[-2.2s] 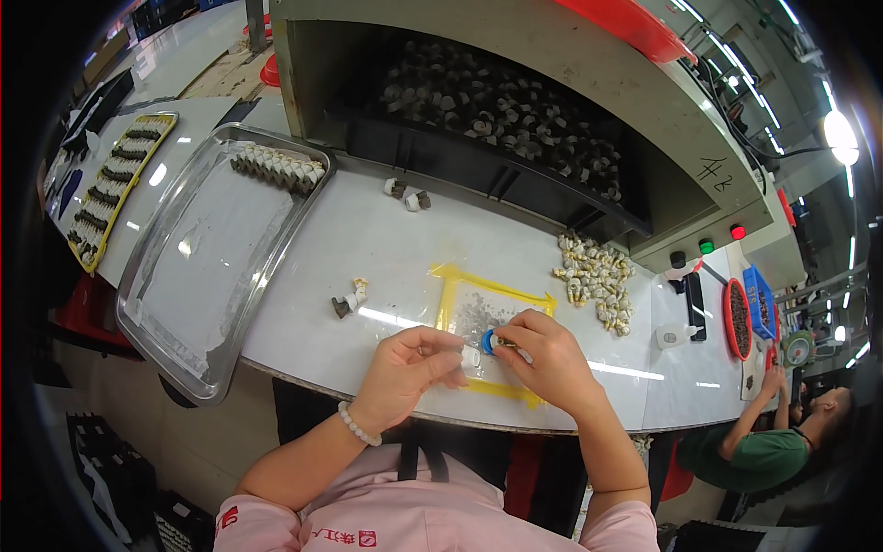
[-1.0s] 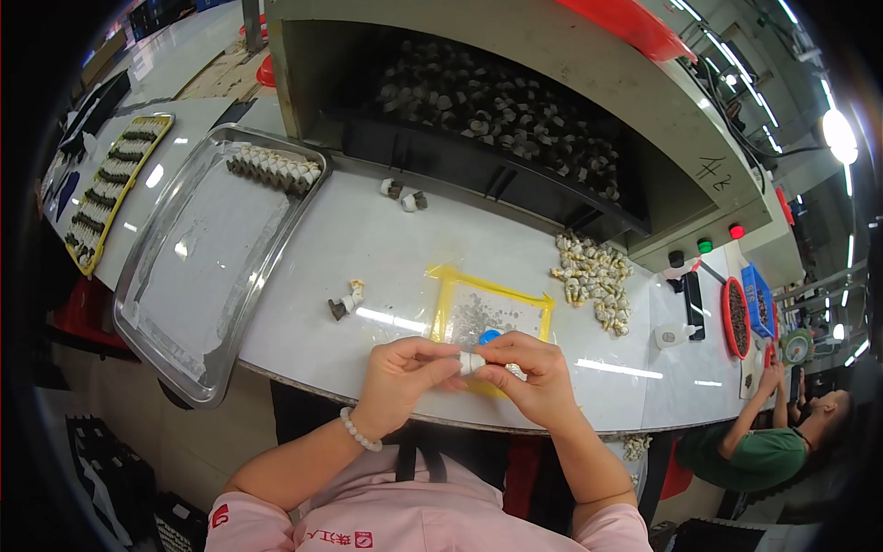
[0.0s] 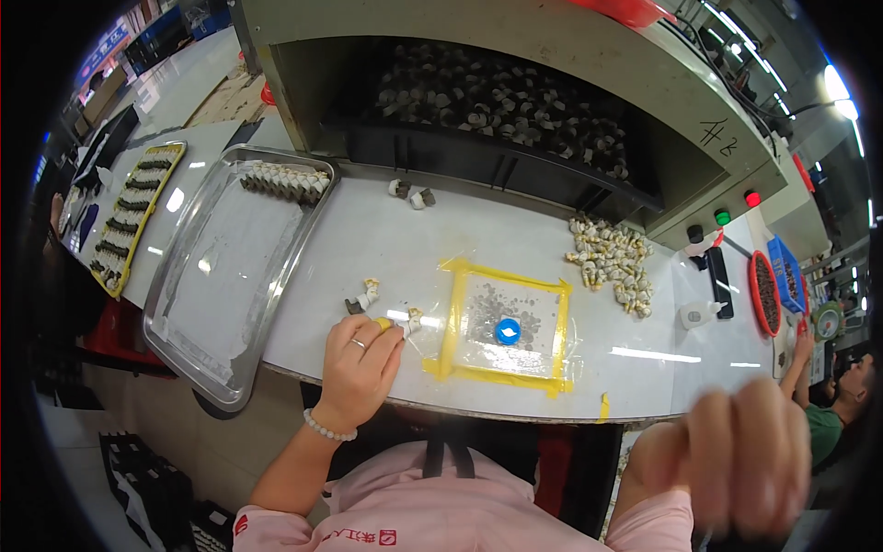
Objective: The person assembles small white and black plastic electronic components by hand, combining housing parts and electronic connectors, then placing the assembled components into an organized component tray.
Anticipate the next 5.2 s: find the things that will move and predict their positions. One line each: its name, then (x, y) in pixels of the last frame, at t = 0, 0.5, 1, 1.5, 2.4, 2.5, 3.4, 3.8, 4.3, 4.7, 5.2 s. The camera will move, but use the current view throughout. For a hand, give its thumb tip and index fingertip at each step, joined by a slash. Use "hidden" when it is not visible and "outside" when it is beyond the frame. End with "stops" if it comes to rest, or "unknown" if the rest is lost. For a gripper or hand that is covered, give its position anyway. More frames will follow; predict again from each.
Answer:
white housing with dark legs: (399, 333) (382, 325) stops
white and gold connector: (413, 322) (397, 314) (397, 314) (403, 308) stops
white housing with dark legs: (421, 199) (421, 199) (421, 199) (421, 199) (426, 210) (427, 211) (469, 349) (476, 349) (483, 352) stops
white and gold connector: hidden hidden hidden hidden hidden (614, 272) (547, 330) (518, 335) (514, 330) (513, 348) (497, 355)
left hand: (400, 349)/(402, 335) (385, 336)/(364, 308) (391, 334)/(373, 305) (394, 327)/(385, 306) (422, 210)/(429, 192) (430, 225)/(435, 209) (463, 360)/(473, 335) (466, 357)/(473, 335) (466, 356)/(473, 339) (470, 359)/(477, 340) (470, 362)/(477, 346)
right hand: (722, 432)/(715, 447) (747, 481)/(744, 490) (757, 484)/(757, 493) (776, 486)/(778, 498) (673, 337)/(678, 333) (615, 283)/(618, 268) (552, 345)/(550, 328) (527, 345)/(525, 331) (523, 339)/(518, 323) (518, 356)/(512, 333) (501, 367)/(496, 347)

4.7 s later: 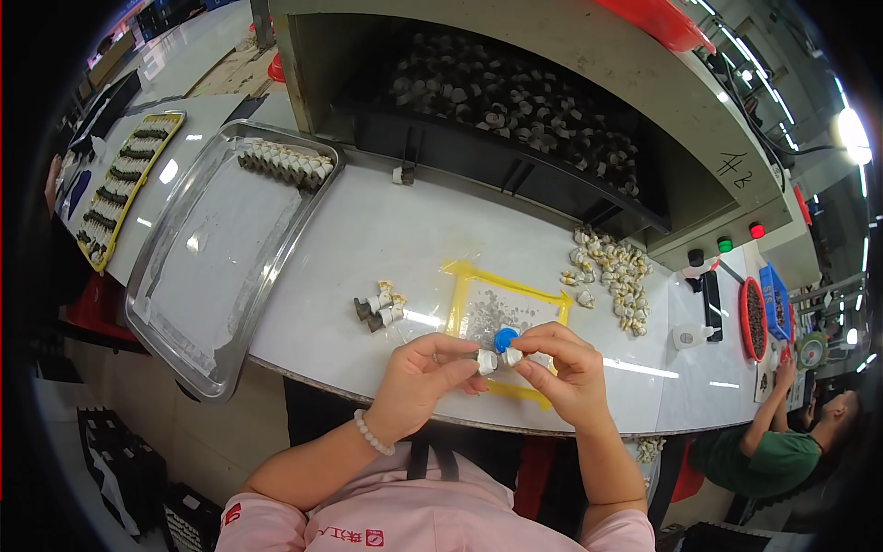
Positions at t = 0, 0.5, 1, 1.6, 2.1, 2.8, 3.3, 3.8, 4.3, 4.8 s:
white housing with dark legs: (483, 362) (481, 365) (420, 361) (393, 336) stops
white and gold connector: (512, 357) (495, 364) (434, 352) (408, 322) stops
white housing with dark legs: (403, 175) (403, 175) (403, 175) (403, 175) (412, 204) (435, 230) (485, 345) (486, 360) (486, 366) (493, 373)
white and gold connector: (585, 299) (585, 299) (586, 299) (580, 298) (549, 338) (510, 340) (521, 335) (507, 357) (499, 363) (508, 372)
left hand: (467, 366)/(476, 347) (466, 368)/(475, 352) (423, 380)/(425, 368) (399, 291)/(392, 261) (405, 215)/(416, 199) (430, 235)/(426, 217) (483, 364)/(486, 327) (478, 377)/(481, 347) (473, 380)/(480, 356) (480, 387)/(486, 365)
right hand: (517, 367)/(513, 343) (499, 376)/(495, 356) (588, 314)/(595, 299) (582, 309)/(592, 296) (554, 346)/(554, 332) (520, 348)/(515, 337) (527, 347)/(523, 325) (513, 368)/(506, 343) (503, 373)/(496, 353) (512, 382)/(506, 360)

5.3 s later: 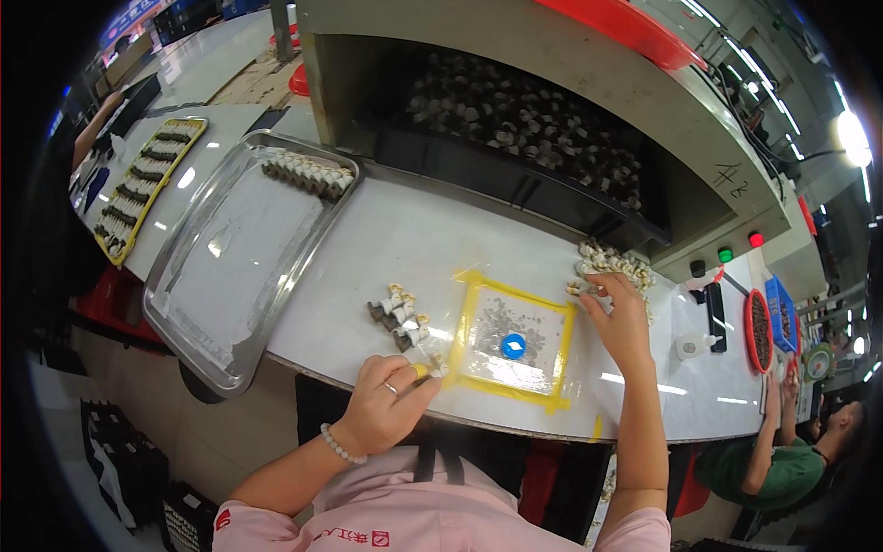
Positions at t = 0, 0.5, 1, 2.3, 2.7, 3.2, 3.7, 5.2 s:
assembled white and dark component: (385, 304) (385, 304) (384, 295) (309, 247) (296, 202) (290, 195) stops
white housing with dark legs: (395, 319) (395, 319) hidden (314, 269) (302, 210) stops
white and gold connector: (407, 305) (407, 305) (403, 302) (328, 255) (310, 201) stops
white housing with dark legs: (407, 339) (407, 339) (403, 332) (320, 281) (310, 215) stops
white and gold connector: (421, 327) (421, 327) (415, 320) (338, 267) (317, 205) stops
white housing with dark legs: (425, 374) (414, 353) (412, 346) (327, 291) (316, 217) hidden hidden hidden
white and gold connector: (439, 364) (431, 344) (427, 334) (346, 276) (323, 207) hidden hidden hidden
left hand: (423, 395)/(436, 382) (416, 364)/(405, 349) (417, 350)/(397, 311) (345, 295)/(316, 254) (322, 218)/(294, 198) (341, 213)/(312, 183) (485, 118)/(476, 90) (519, 175)/(525, 146)
right hand: (586, 302)/(591, 284) (576, 296)/(578, 283) (576, 296)/(579, 285) (580, 299)/(581, 287) (576, 300)/(578, 287) (590, 291)/(596, 277) (578, 155)/(591, 133) (531, 186)/(531, 152)

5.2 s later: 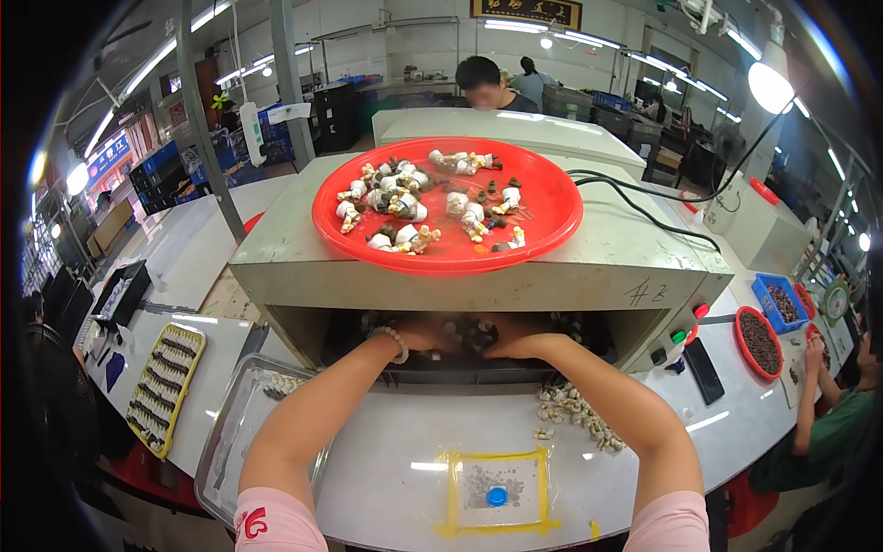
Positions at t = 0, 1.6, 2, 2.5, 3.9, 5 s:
handful of white and dark housings: (472, 334) (456, 339) (420, 429) (401, 455) stops
white housing with dark legs: hidden hidden hidden hidden (378, 508) (472, 518)
white and gold connector: hidden hidden hidden hidden (534, 489) (502, 494)
left hand: (465, 359)/(468, 322) (447, 357)/(444, 329) (418, 446)/(412, 419) (416, 491)/(401, 452) (380, 515)/(373, 501) (477, 531)/(473, 509)
right hand: (481, 358)/(475, 324) (455, 362)/(467, 317) (428, 447)/(426, 405) (436, 472)/(410, 437) (539, 495)/(538, 481) (510, 500)/(505, 489)

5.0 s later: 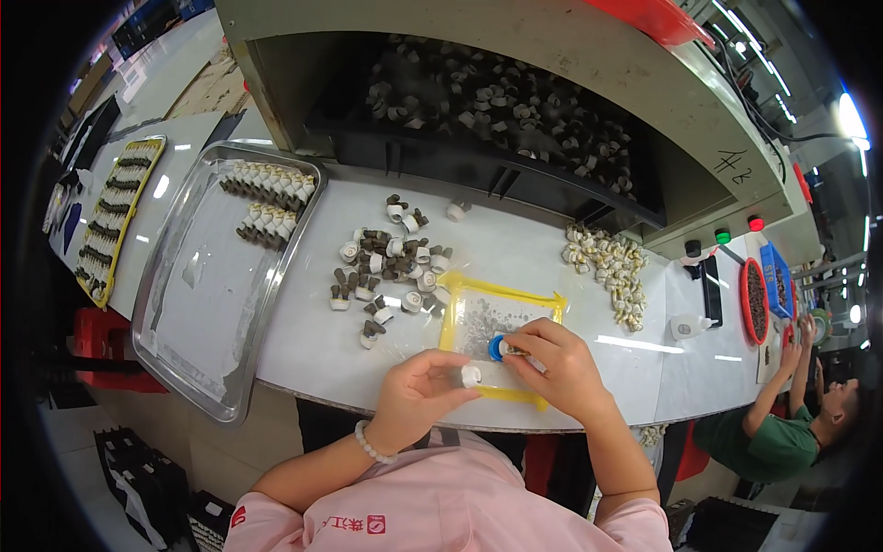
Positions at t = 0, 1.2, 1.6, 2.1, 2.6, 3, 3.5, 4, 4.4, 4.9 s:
white housing with dark legs: (468, 375) (481, 385) (277, 300) (263, 271) stops
white and gold connector: (508, 348) (495, 383) (289, 284) (269, 256) stops
white housing with dark legs: (368, 335) (368, 335) (368, 335) (368, 335) (389, 352) (405, 364) (400, 375) (461, 377) (473, 375) (470, 382)
white and gold connector: hidden hidden (590, 263) (563, 310) (538, 340) (525, 346) (503, 347) (513, 356) (495, 373) (485, 381)
left hand: (469, 395)/(469, 363) (479, 404)/(477, 381) (286, 314)/(269, 299) (266, 283)/(263, 267) (382, 357)/(370, 329) (397, 377)/(397, 369) (402, 393)/(390, 373) (462, 394)/(456, 365) (470, 395)/(465, 366) (469, 398)/(465, 375)
right hand: (514, 359)/(512, 343) (499, 395)/(494, 371) (587, 273)/(590, 254) (567, 319)/(573, 306) (539, 356)/(552, 346) (530, 358)/(530, 336) (515, 358)/(508, 343) (517, 369)/(512, 342) (503, 383)/(495, 359) (494, 392)/(483, 365)

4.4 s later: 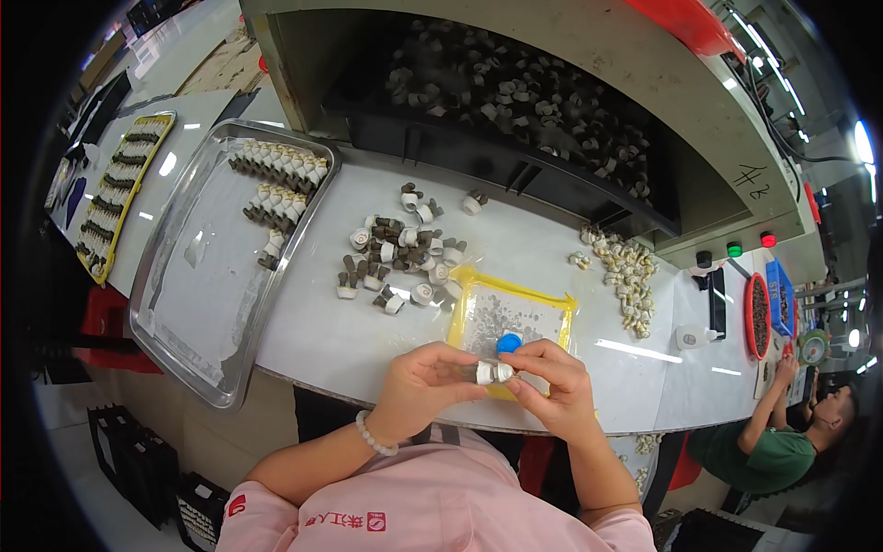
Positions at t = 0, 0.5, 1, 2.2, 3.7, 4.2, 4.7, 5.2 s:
white housing with dark legs: (480, 373) (478, 379) (242, 277) (253, 256) stops
white and gold connector: (504, 371) (494, 379) (256, 262) (258, 238) stops
white housing with dark legs: (389, 299) (389, 299) (389, 299) (394, 304) (488, 364) (488, 373) (439, 359) (224, 257)
white and gold connector: (579, 259) (579, 259) (581, 262) (553, 315) (521, 355) (502, 372) (457, 357) (237, 242)
left hand: (476, 393)/(473, 363) (475, 396)/(473, 372) (256, 288)/(237, 277) (386, 326)/(392, 299) (477, 376)/(483, 355) (475, 382)/(482, 363) (434, 378)/(431, 353) (231, 264)/(221, 252)
right hand: (510, 383)/(505, 357) (501, 391)/(492, 363) (593, 275)/(592, 255) (556, 327)/(564, 309) (524, 368)/(521, 343) (505, 385)/(499, 361) (554, 300)/(554, 282) (587, 274)/(581, 254)

